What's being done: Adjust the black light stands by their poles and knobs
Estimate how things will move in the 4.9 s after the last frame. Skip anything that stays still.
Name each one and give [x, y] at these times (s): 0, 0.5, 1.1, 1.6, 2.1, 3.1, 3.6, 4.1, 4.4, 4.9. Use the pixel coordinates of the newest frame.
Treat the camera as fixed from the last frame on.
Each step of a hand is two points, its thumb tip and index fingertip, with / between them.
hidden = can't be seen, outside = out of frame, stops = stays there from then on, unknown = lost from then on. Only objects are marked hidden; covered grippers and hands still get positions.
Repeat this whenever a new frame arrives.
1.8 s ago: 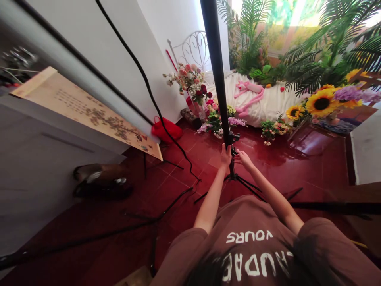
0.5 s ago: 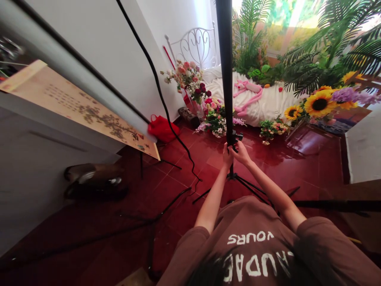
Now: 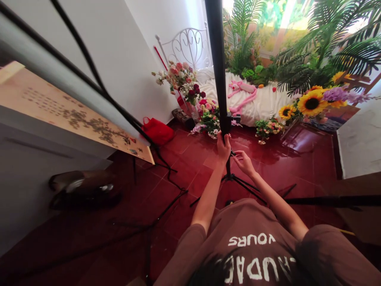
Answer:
black light stand: [345, 202] [345, 202] [345, 202] [345, 202] [345, 202] outside outside outside outside outside
left hand: [226, 135]/[226, 134] [225, 130]/[227, 130] [225, 130]/[227, 131] [227, 137]/[226, 132] [248, 163]/[247, 158] [358, 208]/[356, 201] [356, 206]/[351, 203] stops

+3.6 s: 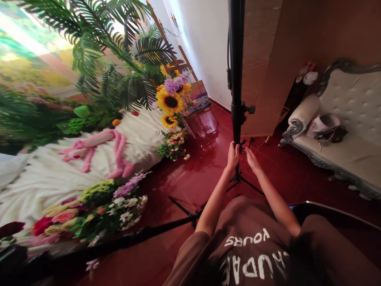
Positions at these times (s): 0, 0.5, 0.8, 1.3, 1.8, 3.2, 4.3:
right hand: [245, 146]/[241, 148] [241, 144]/[243, 149] [245, 137]/[242, 142] [242, 135]/[243, 144] [242, 139]/[243, 144] [240, 137]/[242, 139] [226, 111]/[227, 109]

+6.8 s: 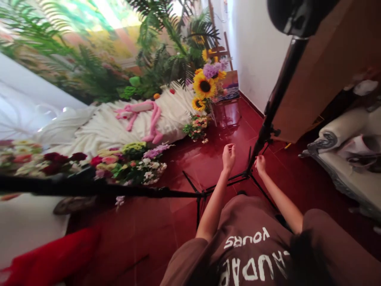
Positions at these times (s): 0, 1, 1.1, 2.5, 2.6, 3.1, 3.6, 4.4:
black light stand: [86, 187] [53, 198] [48, 200] [60, 196] [54, 199] [25, 212] [85, 209] [109, 204]
left hand: [234, 146]/[234, 146] [152, 192]/[156, 191] [141, 197]/[139, 199] [139, 195]/[146, 191] [140, 196]/[146, 191] [140, 195]/[145, 190] [143, 193]/[141, 189] [145, 191]/[144, 187]

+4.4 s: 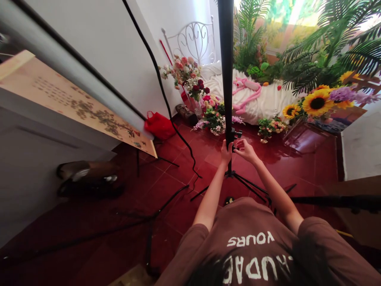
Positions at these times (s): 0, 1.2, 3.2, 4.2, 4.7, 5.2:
black light stand: [229, 134] [229, 136] [242, 140] stops
black light stand: [354, 203] [354, 203] [371, 202] [370, 201] [369, 202] [375, 203]
left hand: [231, 142]/[230, 139] [230, 143]/[229, 140] [351, 203]/[351, 200] stops
right hand: [233, 150]/[237, 144] [235, 150]/[234, 148] [356, 213]/[349, 208] [365, 204]/[359, 205] [362, 212]/[360, 207] [368, 209]/[378, 204]

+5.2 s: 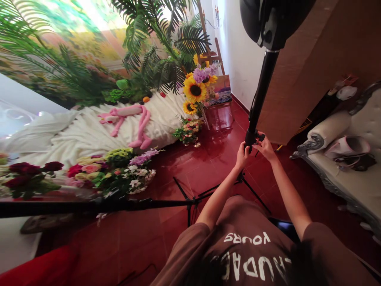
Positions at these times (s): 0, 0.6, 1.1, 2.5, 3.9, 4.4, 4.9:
black light stand: [251, 137] [251, 137] [258, 108] stops
right hand: [251, 144]/[253, 134] [241, 138]/[243, 137] [241, 116]/[243, 118] [253, 141]/[254, 140] [252, 135]/[254, 140] [250, 137]/[246, 142] [252, 139]/[250, 139]

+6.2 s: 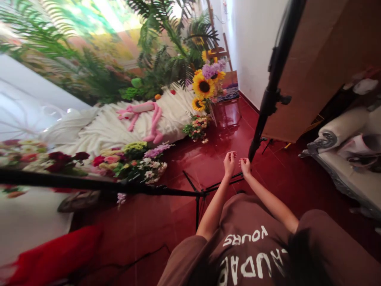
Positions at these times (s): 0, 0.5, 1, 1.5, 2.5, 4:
black light stand: [132, 188] [132, 188] [127, 188] [128, 185] [121, 184] [102, 178]
left hand: [233, 152]/[236, 154] [165, 185]/[173, 180] [138, 197]/[135, 193] [140, 191]/[143, 187] [133, 192]/[138, 187] [109, 194]/[126, 184]
right hand: [241, 159]/[242, 159] [186, 177]/[185, 173] [158, 191]/[158, 188] [155, 185]/[161, 191] [157, 190]/[157, 191] [157, 189]/[151, 186]

